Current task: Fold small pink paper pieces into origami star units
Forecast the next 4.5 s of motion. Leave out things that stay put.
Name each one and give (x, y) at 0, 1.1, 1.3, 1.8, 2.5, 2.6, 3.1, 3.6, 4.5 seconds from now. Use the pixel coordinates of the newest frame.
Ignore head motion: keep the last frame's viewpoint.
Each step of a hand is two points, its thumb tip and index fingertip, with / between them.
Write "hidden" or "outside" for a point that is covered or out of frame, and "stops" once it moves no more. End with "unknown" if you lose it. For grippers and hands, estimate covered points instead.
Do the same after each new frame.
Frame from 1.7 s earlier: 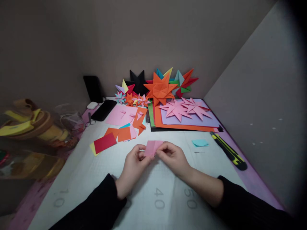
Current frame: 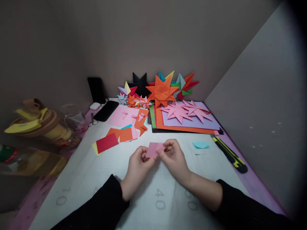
left hand: (158, 155)/(152, 154) (155, 154)/(149, 153) (156, 155)/(152, 155) (157, 156)/(154, 154) (156, 155)/(152, 152) (155, 155)/(152, 152) (155, 154)/(151, 152) (155, 155)/(151, 151) (149, 159)/(157, 156)
right hand: (159, 149)/(165, 146) (160, 150)/(159, 148) (157, 150)/(158, 153) (158, 151)/(160, 153) (157, 152)/(160, 142) (154, 154)/(156, 149) (160, 144)/(163, 150) (158, 148)/(162, 153) (158, 150)/(161, 154)

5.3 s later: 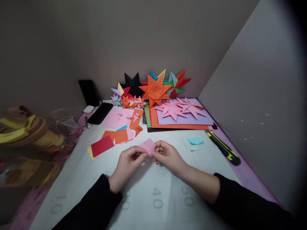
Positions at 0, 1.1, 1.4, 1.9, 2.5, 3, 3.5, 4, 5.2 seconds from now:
left hand: (147, 155)/(147, 155) (147, 152)/(145, 155) (148, 153)/(147, 156) (146, 153)/(145, 156) (146, 152)/(145, 156) (148, 152)/(139, 143) (149, 154)/(135, 135) (141, 149)/(130, 133) (147, 155)/(141, 141)

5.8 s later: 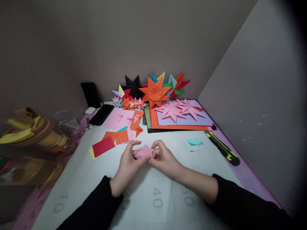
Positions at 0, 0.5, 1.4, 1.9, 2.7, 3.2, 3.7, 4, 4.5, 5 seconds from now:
small pink origami paper: (144, 152) (143, 151) (143, 156) (147, 154) (146, 150) (147, 152) (148, 152) (149, 153) stops
left hand: (148, 155)/(140, 144) (148, 154)/(140, 143) (147, 157)/(145, 157) (142, 157)/(147, 150) (146, 155)/(142, 158) (147, 155)/(144, 156) (147, 155)/(145, 153) (147, 155)/(145, 157) (149, 158)/(147, 160) (149, 156)/(149, 156)
right hand: (149, 159)/(153, 150) (149, 157)/(154, 161) (150, 153)/(151, 154) (156, 151)/(156, 153) (154, 150)/(155, 150) (155, 151)/(157, 153) (155, 151)/(157, 152) (156, 153)/(157, 154) stops

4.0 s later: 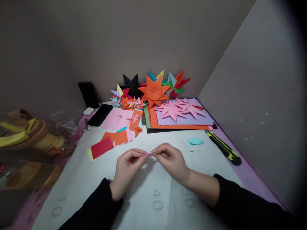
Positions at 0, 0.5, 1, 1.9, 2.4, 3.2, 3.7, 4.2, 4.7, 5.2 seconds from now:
small pink origami paper: (149, 155) (149, 156) (149, 156) (152, 160) (150, 158) (150, 166) (149, 156) stops
left hand: (146, 156)/(145, 158) (148, 159)/(146, 162) (148, 157)/(148, 158) (148, 158)/(150, 163) (146, 157)/(148, 162) (149, 159)/(149, 162) (145, 152)/(143, 156) (143, 153)/(145, 144) (143, 155)/(147, 149) (143, 156)/(145, 153)
right hand: (156, 153)/(156, 155) (153, 154)/(155, 154) (155, 154)/(154, 156) (155, 150)/(162, 146) (153, 153)/(158, 148) (151, 160)/(153, 153) (149, 158)/(151, 151) (152, 153)/(157, 161) stops

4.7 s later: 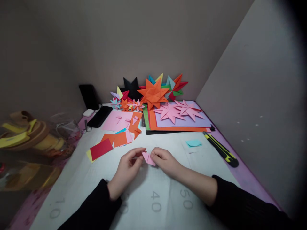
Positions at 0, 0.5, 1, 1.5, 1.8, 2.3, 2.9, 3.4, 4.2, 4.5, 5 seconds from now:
small pink origami paper: (149, 158) (149, 158) (143, 149) (149, 151) (149, 150) (148, 149) (150, 150) (152, 151) (154, 149) (154, 147) (150, 152)
left hand: (143, 157)/(146, 150) (142, 157)/(144, 155) (140, 152)/(137, 151) (144, 158)/(144, 156) (147, 161)/(146, 159) (144, 161)/(146, 161) (146, 159)/(146, 161) (148, 159)/(147, 162) (147, 156)/(140, 156) (147, 157)/(141, 156) (149, 158)/(148, 163)
right hand: (151, 155)/(156, 163) (152, 154)/(157, 161) (152, 158)/(149, 152) (148, 162)/(147, 161) (150, 158)/(150, 157) (151, 158)/(152, 156) (152, 155)/(156, 157) (152, 155)/(157, 158) (154, 150)/(163, 148) (155, 149)/(163, 147) (151, 153)/(159, 146)

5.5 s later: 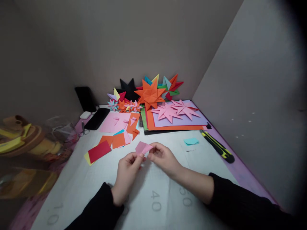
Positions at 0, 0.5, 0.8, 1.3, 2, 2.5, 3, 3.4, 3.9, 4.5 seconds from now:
small pink origami paper: (143, 149) (146, 151) (147, 152) (146, 154) (144, 152) (142, 151) (149, 148) (153, 143) (148, 147) (144, 153)
left hand: (143, 154)/(144, 160) (146, 158)/(147, 163) (146, 158)/(147, 163) (148, 159)/(145, 168) (146, 158)/(146, 165) (145, 155)/(145, 163) (146, 157)/(147, 162) (146, 158)/(146, 163) (139, 157)/(140, 153) (144, 161)/(147, 159)
right hand: (149, 153)/(151, 147) (150, 154)/(153, 155) (150, 155)/(153, 157) (149, 155)/(154, 157) (148, 153)/(152, 158) (152, 145)/(155, 149) (149, 150)/(152, 154) (150, 149)/(153, 151) (152, 150)/(154, 146) (152, 156)/(149, 154)

